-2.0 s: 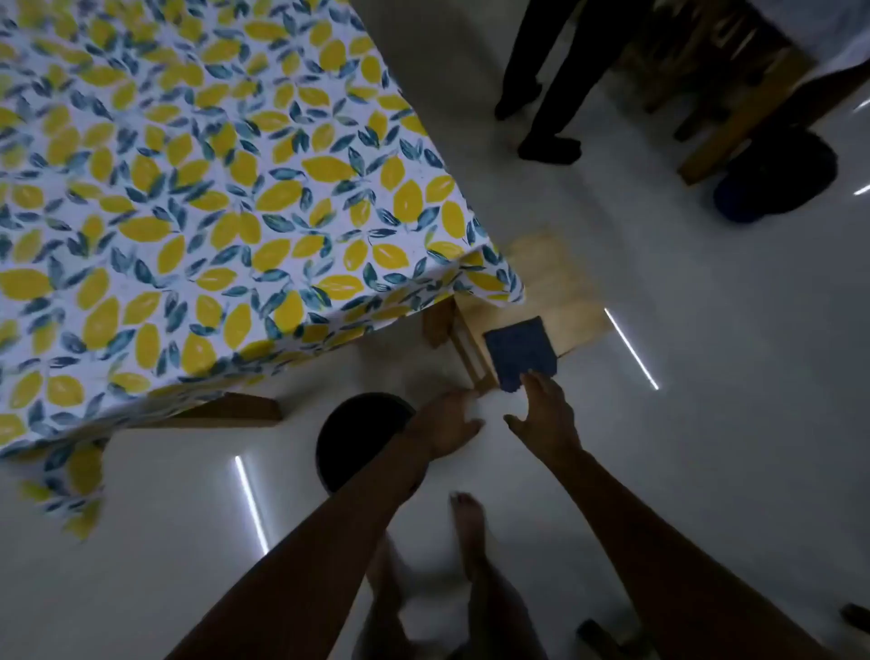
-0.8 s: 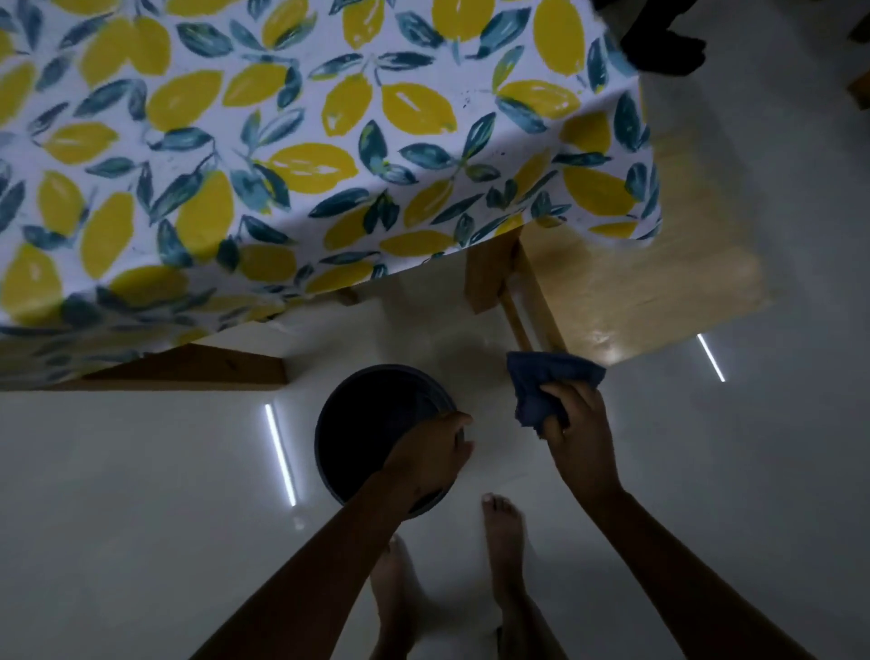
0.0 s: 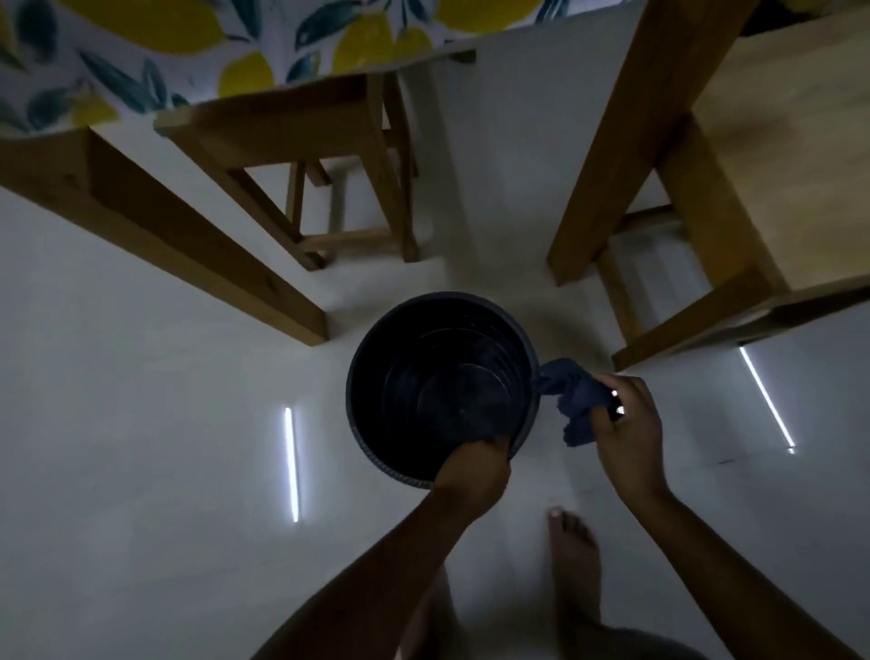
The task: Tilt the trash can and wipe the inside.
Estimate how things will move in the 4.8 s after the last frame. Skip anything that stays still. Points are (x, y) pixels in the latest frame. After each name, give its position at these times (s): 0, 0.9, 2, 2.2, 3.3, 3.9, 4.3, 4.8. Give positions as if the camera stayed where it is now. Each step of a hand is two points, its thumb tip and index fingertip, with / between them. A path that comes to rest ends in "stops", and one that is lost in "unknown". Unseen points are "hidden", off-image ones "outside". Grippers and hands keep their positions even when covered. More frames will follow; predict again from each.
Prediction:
dark blue rag: (578, 399) (497, 434) (500, 429) (515, 452) (505, 446) (503, 410) (505, 411) (508, 399)
black plastic trash can: (443, 389) (465, 457) (472, 453) (473, 451) (480, 445) (487, 434) (487, 431) (478, 444)
left hand: (492, 507)/(487, 499) (430, 393)/(435, 404) (434, 389)/(431, 401) (434, 386)/(430, 400) (450, 372)/(446, 381) (456, 370)/(457, 360) (453, 381)/(452, 377) (448, 365)/(441, 377)
right hand: (598, 406)/(590, 379) (505, 465)/(498, 426) (487, 413)/(483, 379) (484, 461)/(474, 422) (469, 455)/(467, 413) (485, 395)/(491, 359) (486, 396)/(489, 361) (498, 395)/(502, 366)

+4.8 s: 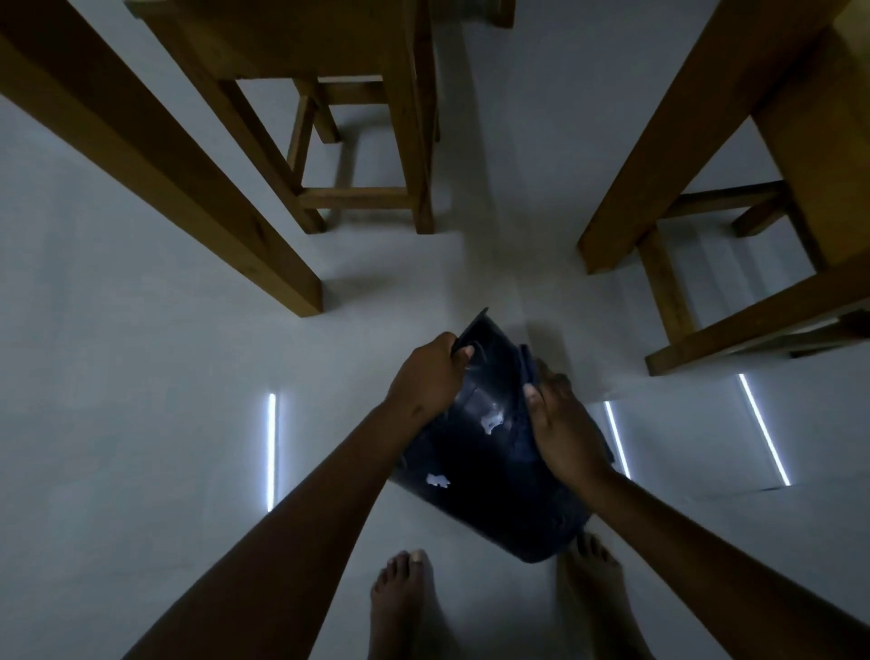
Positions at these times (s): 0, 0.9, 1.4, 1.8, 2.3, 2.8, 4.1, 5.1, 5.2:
dark blue rag: (538, 392) (528, 442) (532, 413) (533, 407) (529, 396) (554, 434) (533, 410) (553, 425) (539, 431)
black plastic trash can: (498, 444) (495, 442) (497, 437) (509, 423) (510, 426) (504, 428) (509, 420) stops
left hand: (468, 343)/(457, 358) (462, 344)/(453, 361) (473, 347)/(468, 353) (471, 347)/(466, 357) (477, 339)/(466, 352) (466, 349)/(469, 349) (474, 337)/(478, 334) (463, 336)/(455, 363) (461, 337)/(454, 361)
right hand: (529, 385)/(532, 352) (475, 471)/(472, 416) (485, 413)/(492, 363) (494, 407)/(492, 358) (517, 378)/(523, 338) (514, 429)/(524, 380) (491, 423)/(489, 374) (524, 412)/(533, 368) (491, 449)/(489, 399)

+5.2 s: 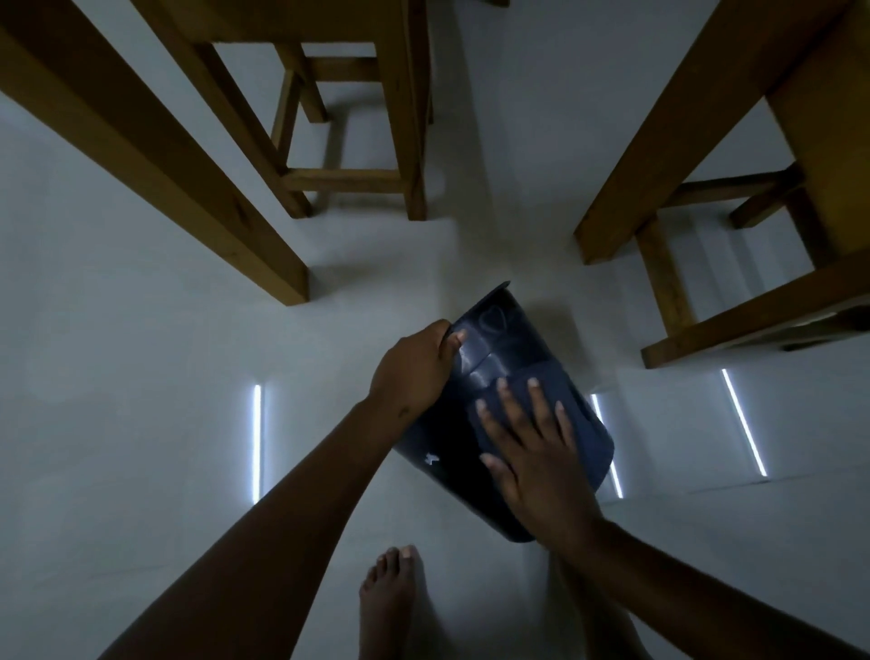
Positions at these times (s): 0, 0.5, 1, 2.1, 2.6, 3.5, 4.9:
dark blue rag: (538, 426) (536, 421) (533, 390) (533, 405) (538, 398) (532, 402) (537, 422)
left hand: (458, 327)/(449, 353) (460, 336)/(453, 345) (468, 332)/(461, 340) (467, 333)/(460, 341) (474, 343)/(466, 341) (470, 333)/(461, 346) (464, 328)/(462, 339)
right hand: (487, 445)/(486, 393) (493, 431)/(492, 380) (511, 370)/(514, 328) (485, 414)/(478, 364) (505, 393)/(505, 346) (517, 382)/(520, 339) (488, 445)/(480, 392)

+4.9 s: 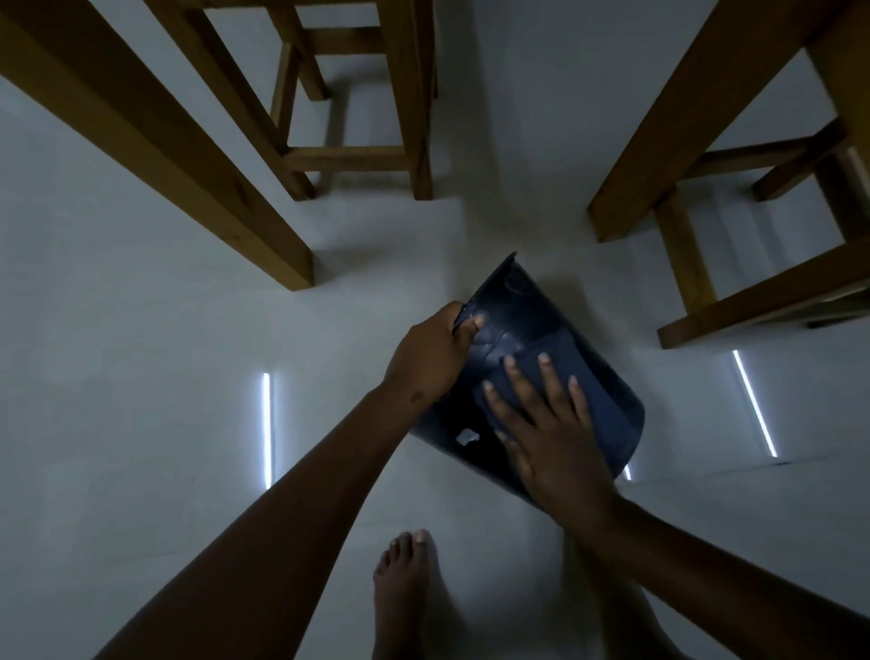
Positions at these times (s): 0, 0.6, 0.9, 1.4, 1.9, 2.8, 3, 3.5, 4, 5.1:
dark blue rag: (555, 406) (572, 362) (548, 401) (557, 394) (547, 415) (556, 383) (552, 401) (551, 382) (560, 383) (567, 394)
black plastic trash can: (525, 388) (538, 372) (508, 409) (513, 410) (514, 409) (513, 403) (517, 401) (521, 396) (525, 392) (531, 381)
right hand: (504, 430)/(494, 375) (535, 345)/(537, 300) (514, 393)/(517, 342) (537, 370)/(536, 328) (504, 436)/(494, 385) (531, 360)/(528, 316) (505, 415)/(500, 363) (507, 385)/(498, 339) (518, 378)/(511, 332) (515, 421)/(501, 373)

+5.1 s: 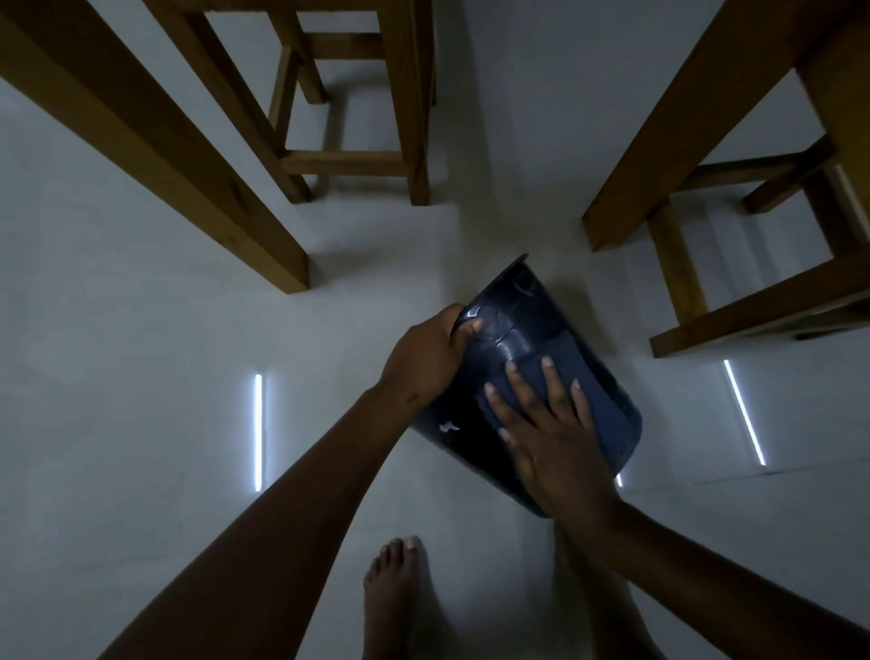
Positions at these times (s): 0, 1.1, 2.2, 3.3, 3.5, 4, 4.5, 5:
dark blue rag: (560, 403) (566, 391) (556, 379) (546, 412) (564, 381) (555, 402) (555, 399) (561, 395)
right hand: (508, 428)/(495, 381) (528, 385)/(525, 337) (515, 379)/(503, 333) (492, 430)/(471, 385) (527, 362)/(523, 317) (494, 416)/(488, 366) (488, 425)/(494, 363) (534, 416)/(512, 362)

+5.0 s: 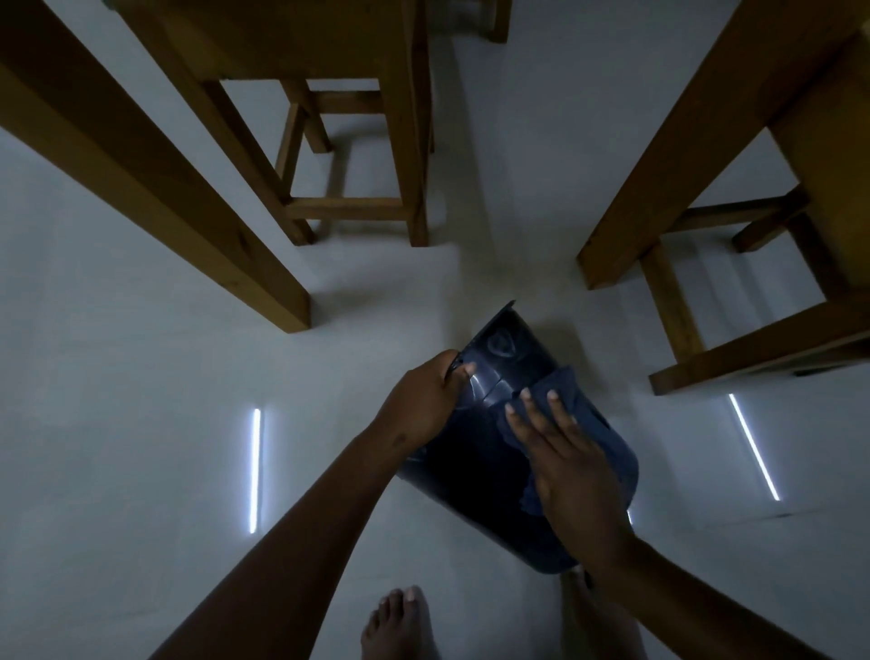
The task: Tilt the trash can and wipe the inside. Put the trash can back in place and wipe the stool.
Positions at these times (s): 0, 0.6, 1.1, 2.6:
dark blue rag: (561, 438) (601, 399) (604, 436) outside
black plastic trash can: (517, 441) (441, 366) (465, 396) (675, 398)
left hand: (471, 359)/(468, 375) (490, 430)/(497, 410) (478, 510)/(496, 492) outside
right hand: (534, 460)/(511, 404) (613, 396)/(619, 339) (610, 425)/(616, 367) outside

